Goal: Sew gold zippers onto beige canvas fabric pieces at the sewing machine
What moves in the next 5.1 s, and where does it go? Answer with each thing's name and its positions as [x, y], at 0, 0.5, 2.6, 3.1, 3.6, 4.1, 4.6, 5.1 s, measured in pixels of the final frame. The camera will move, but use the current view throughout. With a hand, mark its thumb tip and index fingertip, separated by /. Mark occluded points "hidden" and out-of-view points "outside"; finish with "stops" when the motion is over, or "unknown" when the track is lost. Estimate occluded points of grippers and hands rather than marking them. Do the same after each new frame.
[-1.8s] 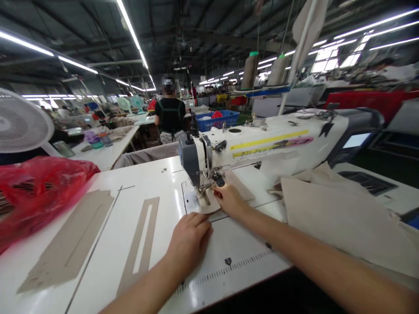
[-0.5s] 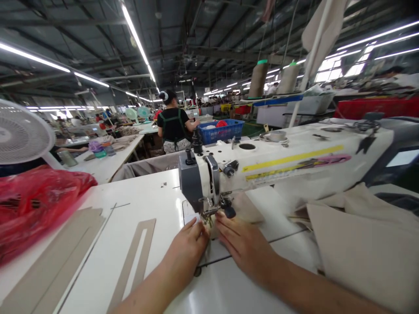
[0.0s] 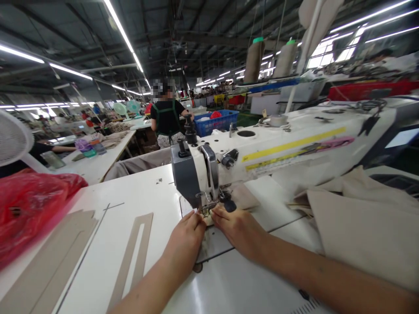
beige fabric piece with gold zipper: [238, 198] [238, 196] [247, 244] [249, 223] [255, 242] [248, 215] [254, 212] [252, 209]
left hand: [206, 226]/[210, 225] [202, 227]/[208, 223] [205, 278]/[207, 283] [276, 281]/[286, 264] [203, 237]/[208, 230] [204, 226]/[209, 225] [205, 229]/[211, 227] [207, 221]/[208, 224]

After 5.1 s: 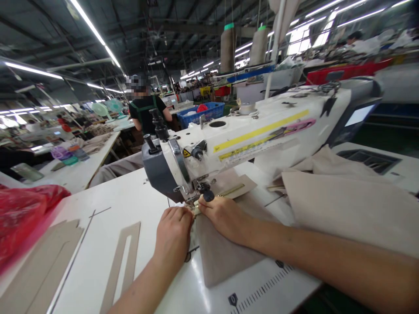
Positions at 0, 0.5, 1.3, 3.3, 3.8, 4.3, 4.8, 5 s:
beige fabric piece with gold zipper: [234, 197] [233, 195] [213, 248] [232, 247] [235, 246] [227, 261] [228, 262] [223, 254]
left hand: [193, 214]/[194, 217] [191, 214]/[194, 217] [191, 255]/[202, 254] [190, 240]/[202, 230] [189, 244]/[200, 235] [190, 240]/[196, 224] [189, 239]/[201, 222] [189, 236]/[199, 222]
right hand: [201, 211]/[201, 213] [202, 209]/[200, 211] [237, 259]/[229, 256] [228, 192]/[219, 192] [227, 188]/[228, 190] [205, 227]/[197, 214] [205, 229]/[196, 224] [203, 224]/[195, 221]

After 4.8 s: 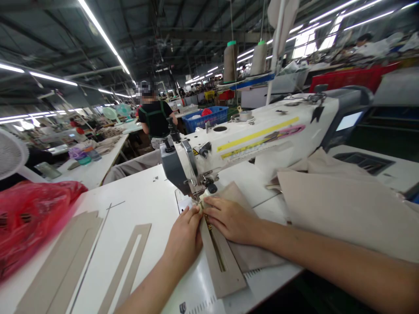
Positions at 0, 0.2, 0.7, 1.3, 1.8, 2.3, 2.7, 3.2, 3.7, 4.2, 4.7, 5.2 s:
beige fabric piece with gold zipper: [229, 247] [225, 241] [221, 237] [225, 248] [220, 230] [229, 215] [225, 208] [216, 197] [212, 220] [212, 218] [225, 202] [220, 194]
left hand: [196, 228]/[206, 214] [195, 225]/[205, 213] [198, 231]/[209, 217] [201, 229]/[209, 219] [200, 224]/[207, 216] [201, 230]/[210, 222] [198, 221]/[207, 213] [196, 218]/[203, 216] [194, 216]/[200, 215] [193, 215]/[200, 214] [195, 222]/[206, 217] [196, 225]/[203, 214]
right hand: [209, 219]/[202, 215] [208, 215]/[201, 212] [214, 224]/[202, 213] [213, 224]/[204, 218] [216, 236]/[205, 226] [222, 253]/[208, 246] [219, 242]/[203, 235] [206, 217]/[208, 222] [204, 198]/[206, 196] [203, 201]/[205, 201] [210, 243]/[203, 231] unknown

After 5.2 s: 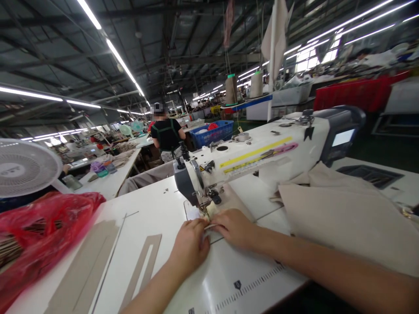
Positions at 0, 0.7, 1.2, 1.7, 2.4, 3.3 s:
beige fabric piece with gold zipper: [226, 204] [228, 205] [226, 204] [227, 199] [226, 198] [233, 200]
left hand: [204, 233]/[210, 223] [204, 226]/[210, 227] [203, 229]/[210, 225] [204, 221]/[209, 219] [201, 219]/[206, 219] [223, 242]/[228, 224]

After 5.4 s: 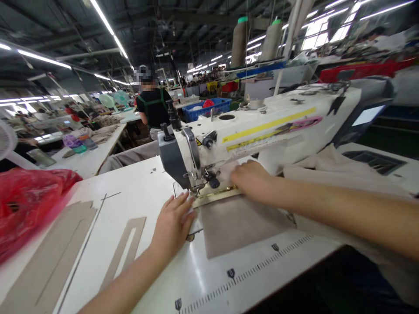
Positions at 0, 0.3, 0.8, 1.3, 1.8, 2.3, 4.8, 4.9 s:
beige fabric piece with gold zipper: [239, 212] [237, 200] [235, 195] [232, 191] [234, 189] [234, 192] [259, 228] [247, 249]
left hand: [193, 212]/[196, 205] [195, 207]/[201, 208] [195, 203]/[199, 204] [194, 203]/[199, 205] [193, 203]/[198, 204] [188, 204]/[194, 199] unknown
right hand: [227, 184]/[227, 188] [207, 202]/[202, 202] [208, 199]/[203, 200] [207, 199]/[202, 200] [206, 200]/[202, 201] [202, 205]/[203, 191] [288, 244]/[292, 264] [243, 262]/[253, 288]

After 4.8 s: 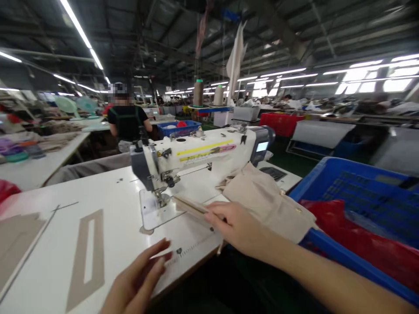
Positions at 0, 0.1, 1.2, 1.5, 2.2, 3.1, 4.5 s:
beige fabric piece with gold zipper: [195, 208] [190, 226] [183, 241] [187, 239] [186, 245] [186, 240] [198, 235]
slotted beige strip: [89, 253] [89, 253] [89, 253] [89, 253] [89, 253] [92, 251] [174, 259]
right hand: [208, 213]/[211, 226] [186, 234]/[192, 251] [197, 224]/[206, 224] [192, 212]/[202, 220] [171, 225]/[166, 209] [169, 233]/[161, 218] [176, 238]/[165, 219]

